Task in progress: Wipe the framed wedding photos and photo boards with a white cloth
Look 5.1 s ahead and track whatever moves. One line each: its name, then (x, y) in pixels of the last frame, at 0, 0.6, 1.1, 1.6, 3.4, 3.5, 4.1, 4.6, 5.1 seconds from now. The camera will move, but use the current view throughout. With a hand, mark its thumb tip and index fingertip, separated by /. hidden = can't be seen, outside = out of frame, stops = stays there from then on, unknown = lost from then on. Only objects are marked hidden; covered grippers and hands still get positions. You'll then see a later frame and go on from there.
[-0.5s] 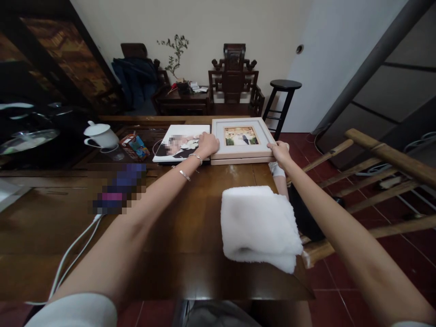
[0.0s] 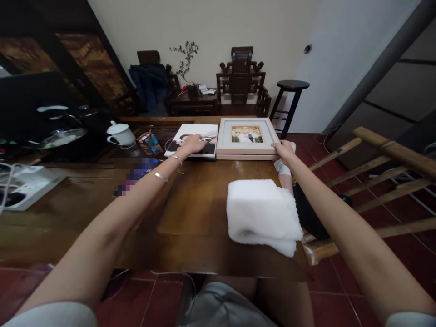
white folded cloth: (262, 215) (258, 210) (264, 207) (264, 205) (314, 199) (320, 194) (269, 187) (253, 193) (248, 182)
white wedding couple photo board: (193, 140) (195, 140) (196, 140) (193, 140) (178, 161) (185, 182) (228, 215) (219, 196) (219, 189)
left hand: (207, 142)/(204, 143) (185, 159)/(173, 145) (191, 158)/(192, 142) (195, 151)/(189, 146) (133, 170)/(136, 158) (138, 187)/(144, 177) (195, 204)/(198, 194) (193, 180)/(191, 181) (196, 172)/(182, 185)
right hand: (270, 143)/(272, 144) (260, 220)/(252, 200) (266, 245)/(247, 238) (251, 231)/(246, 228) (333, 181)/(360, 210) (341, 174)/(363, 199) (273, 208)/(266, 205) (243, 219)/(240, 221) (247, 202)/(235, 205)

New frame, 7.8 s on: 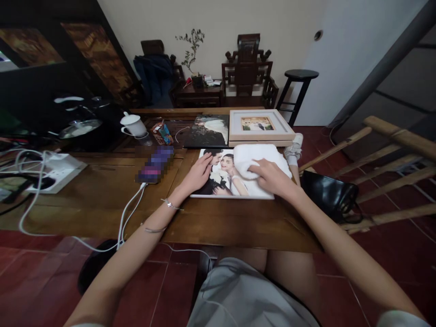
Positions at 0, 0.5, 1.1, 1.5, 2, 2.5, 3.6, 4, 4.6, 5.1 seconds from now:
white folded cloth: (260, 162) (263, 188) (255, 156) (263, 187) (251, 160) (252, 174) (242, 156) (253, 194) (264, 167) (263, 167)
right hand: (263, 176)/(247, 173) (271, 210)/(250, 210) (250, 168)/(238, 164) (262, 212)/(247, 211) (245, 177)/(234, 172) (245, 192)/(234, 188) (233, 169)/(223, 165) (251, 220)/(234, 219) (257, 183)/(245, 177) (257, 184)/(245, 179)

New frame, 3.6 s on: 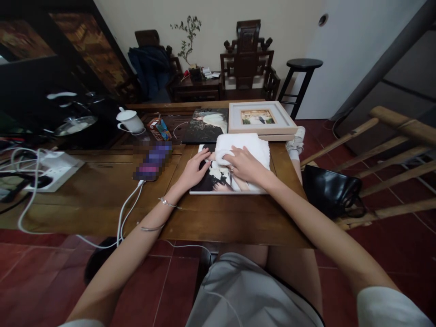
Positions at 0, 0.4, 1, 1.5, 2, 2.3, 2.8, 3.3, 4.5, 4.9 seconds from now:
white folded cloth: (242, 151) (254, 190) (265, 162) (265, 162) (254, 186) (252, 155) (254, 155) (248, 183) (248, 188) (237, 156)
right hand: (233, 164)/(223, 161) (252, 216)/(234, 215) (258, 178)/(246, 172) (258, 179)/(246, 174) (252, 213)/(234, 211) (246, 168)/(235, 166) (247, 169)/(237, 166) (246, 209)/(229, 206) (245, 216)/(228, 214) (228, 170)/(218, 166)

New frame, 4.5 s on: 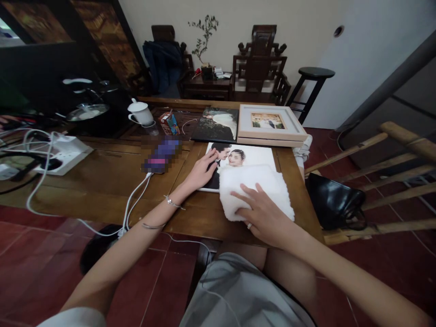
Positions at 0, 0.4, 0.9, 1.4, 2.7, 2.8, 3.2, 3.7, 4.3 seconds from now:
white folded cloth: (255, 191) (245, 158) (248, 170) (247, 166) (241, 150) (227, 146) (243, 149) (273, 175) (270, 164)
right hand: (250, 218)/(233, 214) (235, 171)/(226, 166) (242, 192)/(227, 188) (241, 186)/(230, 181) (232, 156)/(222, 156) (222, 152)/(211, 152) (235, 157)/(229, 157) (272, 197)/(258, 195) (267, 182)/(255, 179)

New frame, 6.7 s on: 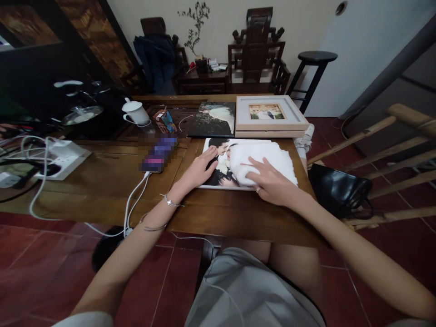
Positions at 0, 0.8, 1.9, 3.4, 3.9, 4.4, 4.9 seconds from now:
white folded cloth: (262, 163) (256, 182) (251, 162) (263, 186) (249, 156) (242, 181) (248, 146)
left hand: (219, 162)/(222, 151) (218, 162)/(221, 151) (218, 162)/(220, 151) (217, 161)/(221, 151) (216, 155)/(220, 148) (208, 149)/(215, 141) (221, 161)/(223, 151)
right hand: (259, 185)/(243, 182) (246, 212)/(234, 209) (237, 183)/(229, 179) (254, 211)/(240, 211) (233, 171)/(226, 168) (239, 207)/(226, 208) (233, 150)/(229, 154)

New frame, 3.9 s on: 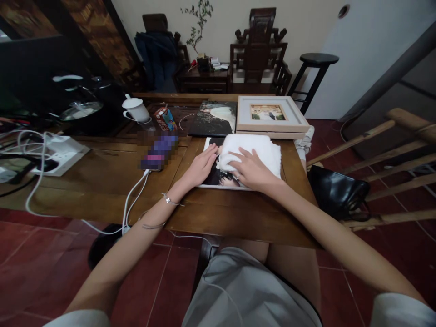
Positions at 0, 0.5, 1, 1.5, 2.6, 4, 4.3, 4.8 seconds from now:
white folded cloth: (250, 156) (243, 181) (249, 146) (235, 140) (275, 185) (264, 179) (255, 151) (252, 153)
left hand: (217, 154)/(221, 148) (209, 148)/(216, 141) (221, 161)/(224, 151) stops
right hand: (234, 171)/(226, 168) (238, 207)/(226, 208) (234, 149)/(230, 154) (219, 136)/(220, 143) (272, 205)/(262, 204) (257, 202)/(244, 201) (238, 161)/(234, 163) (236, 163)/(232, 165)

